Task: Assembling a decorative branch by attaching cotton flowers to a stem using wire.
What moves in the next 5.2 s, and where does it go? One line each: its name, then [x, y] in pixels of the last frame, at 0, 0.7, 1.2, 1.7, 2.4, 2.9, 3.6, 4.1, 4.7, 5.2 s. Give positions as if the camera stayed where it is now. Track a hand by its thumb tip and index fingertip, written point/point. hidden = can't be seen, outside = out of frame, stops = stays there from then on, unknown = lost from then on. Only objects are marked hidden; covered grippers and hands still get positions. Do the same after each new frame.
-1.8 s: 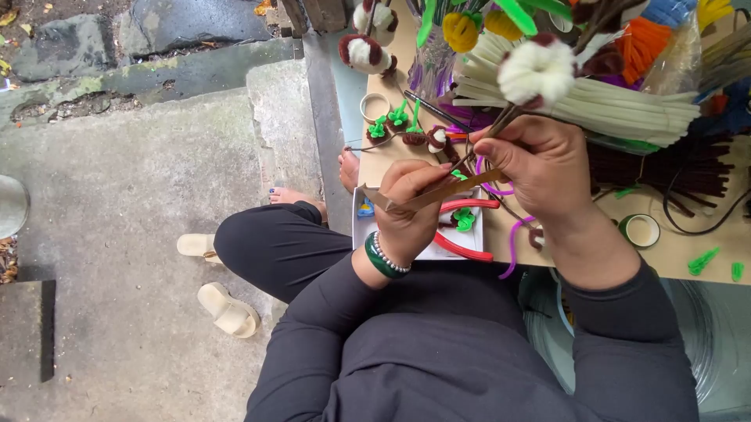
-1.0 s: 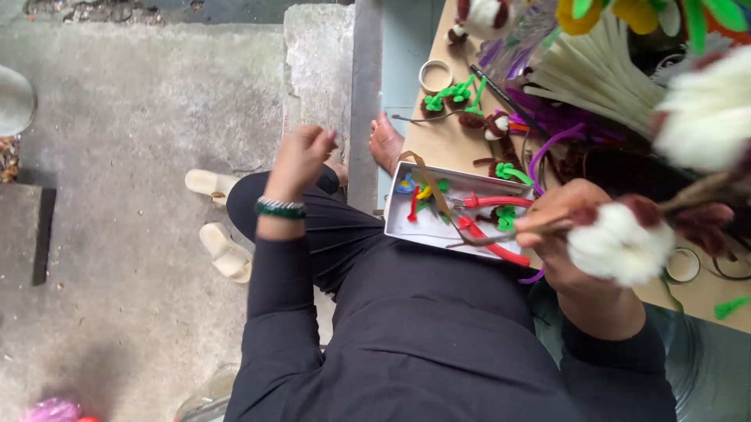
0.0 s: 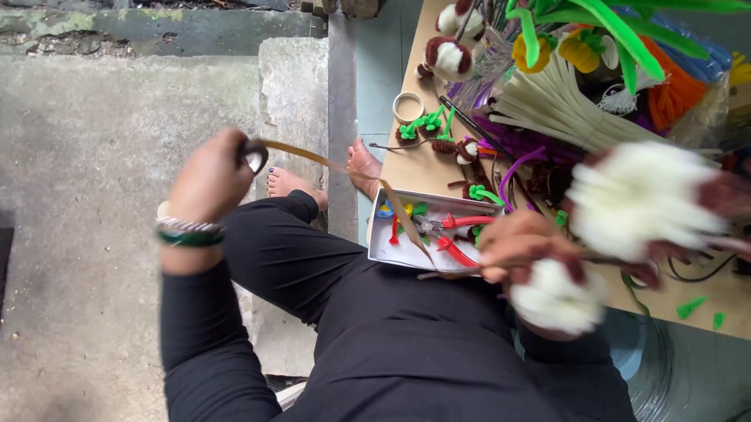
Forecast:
cotton flower branch: [622, 240] outside outside outside outside outside outside outside [719, 124] [737, 131]
brown floral tape roll: [252, 156] [554, 183] [615, 194] stops
left hand: [245, 164]/[245, 143] [549, 180]/[584, 151] [578, 242]/[594, 224] [582, 216]/[568, 216] [585, 216]/[664, 204] [582, 197]/[595, 185] [581, 232]/[595, 237] [576, 192]/[591, 182] [556, 205]/[560, 185] [545, 182]/[555, 178]
right hand: [544, 267]/[488, 266] [695, 280]/[690, 271] [614, 228]/[625, 232] [668, 254]/[691, 248] [653, 215]/outside [597, 202]/[611, 185] [614, 244]/[613, 226] [582, 194]/[598, 164] [551, 191]/[560, 187] [545, 206]/[573, 153]

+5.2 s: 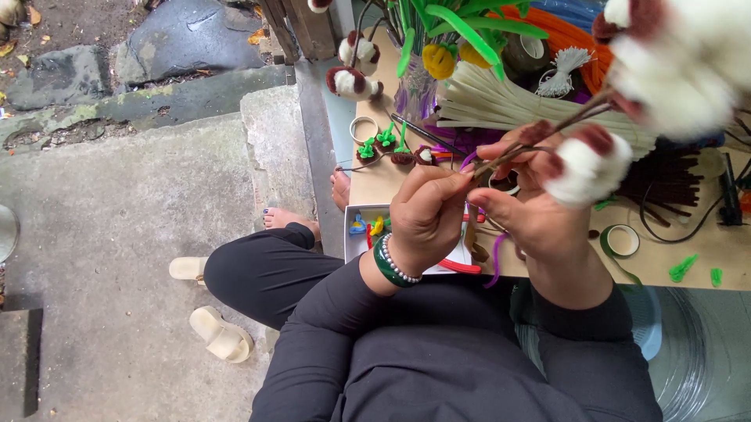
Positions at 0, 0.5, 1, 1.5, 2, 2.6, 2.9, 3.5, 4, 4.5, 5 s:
cotton flower branch: [604, 105] [629, 118] [567, 76] [577, 81] [558, 95] [479, 85] [445, 88] [462, 91] [613, 122] [667, 249] [670, 237]
left hand: [468, 180]/[472, 174] [485, 208]/[485, 195] [458, 182]/[462, 173] [452, 183]/[459, 173] [466, 203]/[470, 191] [501, 184]/[479, 150] [483, 163]/[469, 130] [498, 192]/[525, 175] [402, 174]/[398, 156] [367, 165]/[378, 152] [380, 156]/[388, 149]
right hand: [462, 200]/[480, 150] [504, 203]/[498, 186] [493, 194]/[475, 143] [467, 185]/[476, 147] [474, 199]/[473, 187] [469, 175]/[478, 210] [459, 184]/[472, 214] [449, 195]/[472, 176] [545, 196]/[564, 203] [685, 246]/[676, 243] [652, 240]/[671, 237]

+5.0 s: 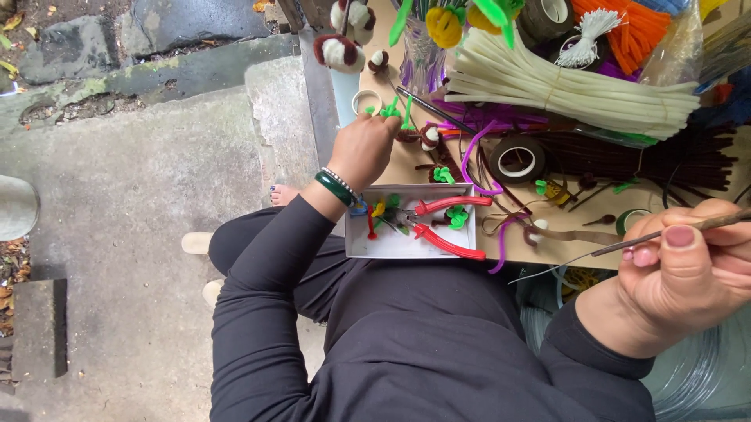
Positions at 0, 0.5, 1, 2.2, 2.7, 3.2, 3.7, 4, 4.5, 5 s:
cotton flower branch: [704, 225] [691, 195] [695, 173] [632, 86] [619, 68] [661, 115] [625, 95] [643, 115] [653, 76] [638, 77]
white cotton flower on wire: [429, 137] [408, 104] [589, 160] [512, 144] [505, 176] [512, 154] [485, 192] [481, 174] [486, 151] [485, 144]
left hand: [385, 134]/[393, 127] [408, 148]/[404, 147] [519, 184]/[517, 179] [512, 182]/[524, 167] [502, 197]/[517, 191] [494, 171]/[506, 168] [487, 192]/[490, 194] [479, 197]/[485, 200] [482, 190]/[494, 175] [479, 181]/[490, 177]
right hand: [683, 228]/[706, 225] [622, 221]/[652, 229] [538, 222]/[543, 218] [529, 185]/[542, 187] [516, 166]/[525, 185] [508, 162]/[513, 164] [507, 176]/[506, 140] [501, 211]/[494, 174] [520, 174]/[523, 159] [498, 159]/[504, 147]

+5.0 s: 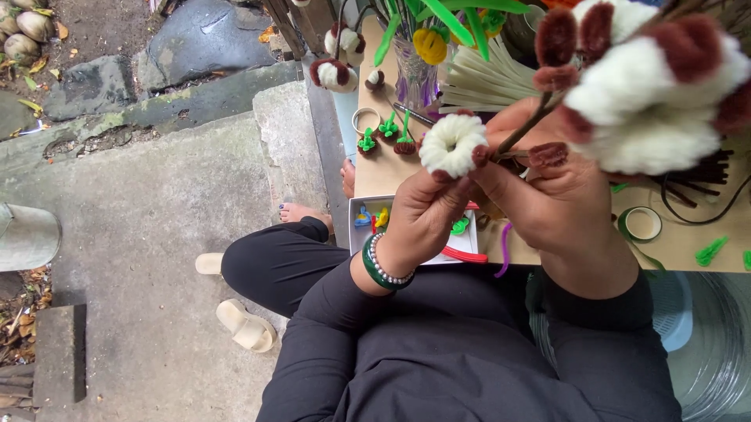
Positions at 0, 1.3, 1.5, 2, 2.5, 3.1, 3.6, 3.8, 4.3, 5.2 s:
cotton flower branch: [598, 82] [566, 228] [562, 125] [544, 78] [569, 109] [578, 82] [593, 95] [603, 119] [566, 76] [529, 77]
white cotton flower on wire: [454, 147] [436, 182] [456, 163] [502, 160] [555, 156] [539, 161] [522, 185] [511, 194] [543, 100] [569, 94]
left hand: [465, 186]/[475, 182] [426, 220]/[448, 189] [435, 201]/[449, 205] [459, 169]/[469, 151] [464, 200]/[478, 193] [498, 196]/[500, 187] [477, 196]/[493, 213] [470, 223]/[475, 238] [479, 181]/[491, 151] [464, 161]/[484, 166]
right hand: [475, 162]/[478, 151] [481, 229]/[463, 231] [467, 198]/[465, 193] [472, 166]/[514, 74] [494, 196]/[501, 139] [484, 177]/[498, 165] [491, 235]/[500, 193] [520, 219]/[508, 188] [484, 175]/[484, 162] [471, 156]/[473, 132]

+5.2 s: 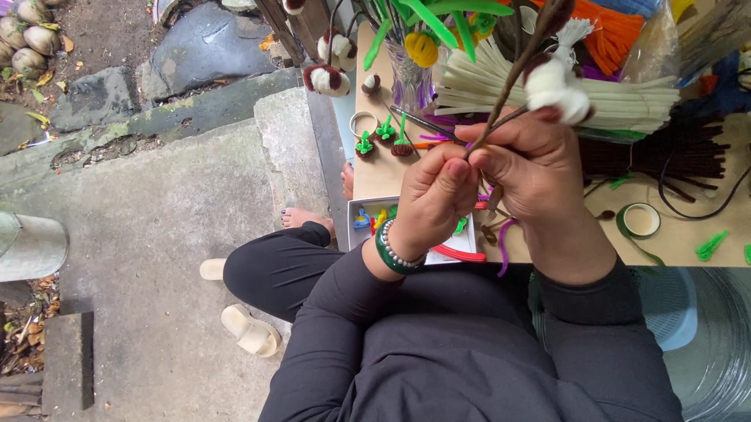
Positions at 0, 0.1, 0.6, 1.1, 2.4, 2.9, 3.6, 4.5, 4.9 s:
cotton flower branch: [516, 76] [528, 76] [581, 105] [640, 121] [503, 77] [494, 76] [495, 114] [476, 97] [514, 87]
white cotton flower on wire: [556, 91] [561, 103] [595, 150] [620, 152] [465, 130] [459, 124] [436, 141] [436, 126] [458, 124]
brown bud on wire: hidden hidden hidden hidden [603, 178] [603, 178] hidden [606, 170] [527, 162]
left hand: [457, 161]/[477, 165] [459, 163]/[473, 181] [494, 183]/[523, 168] [541, 194]/[556, 160] [491, 157]/[495, 141] [457, 181]/[476, 159] [437, 190]/[447, 182] [434, 182]/[451, 177] [452, 184]/[463, 171]
right hand: [463, 155]/[465, 132] [465, 159]/[464, 139] [512, 171]/[527, 154] [552, 173]/[626, 123] [482, 159]/[491, 177] [483, 168]/[492, 172] [480, 237]/[476, 226] [620, 180]/[624, 166] [510, 158]/[522, 141]

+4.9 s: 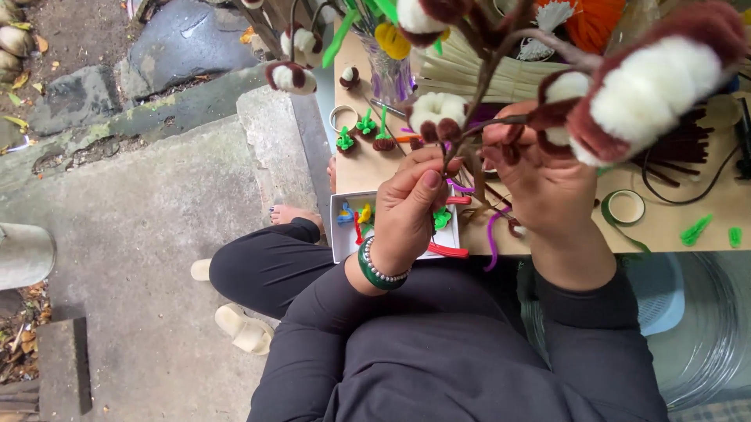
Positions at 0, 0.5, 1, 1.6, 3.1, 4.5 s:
cotton flower branch: [493, 76] [506, 73] [525, 77] [521, 75] [525, 84] [557, 108]
white cotton flower on wire: [438, 116] [450, 98] [459, 105] [460, 98] [473, 90] [515, 109]
brown bud on wire: [509, 152] [476, 108] [492, 120] [495, 108] [496, 131] [516, 153]
left hand: [434, 179]/[445, 165] [443, 183]/[448, 155] [442, 177]/[445, 147] [446, 183]/[444, 147] [428, 168]/[438, 145] [444, 178]/[458, 161]
right hand: [492, 149]/[502, 132] [468, 139]/[479, 118] [462, 149]/[474, 142] [465, 144]/[477, 145] [465, 150]/[476, 142] [454, 176]/[462, 163]

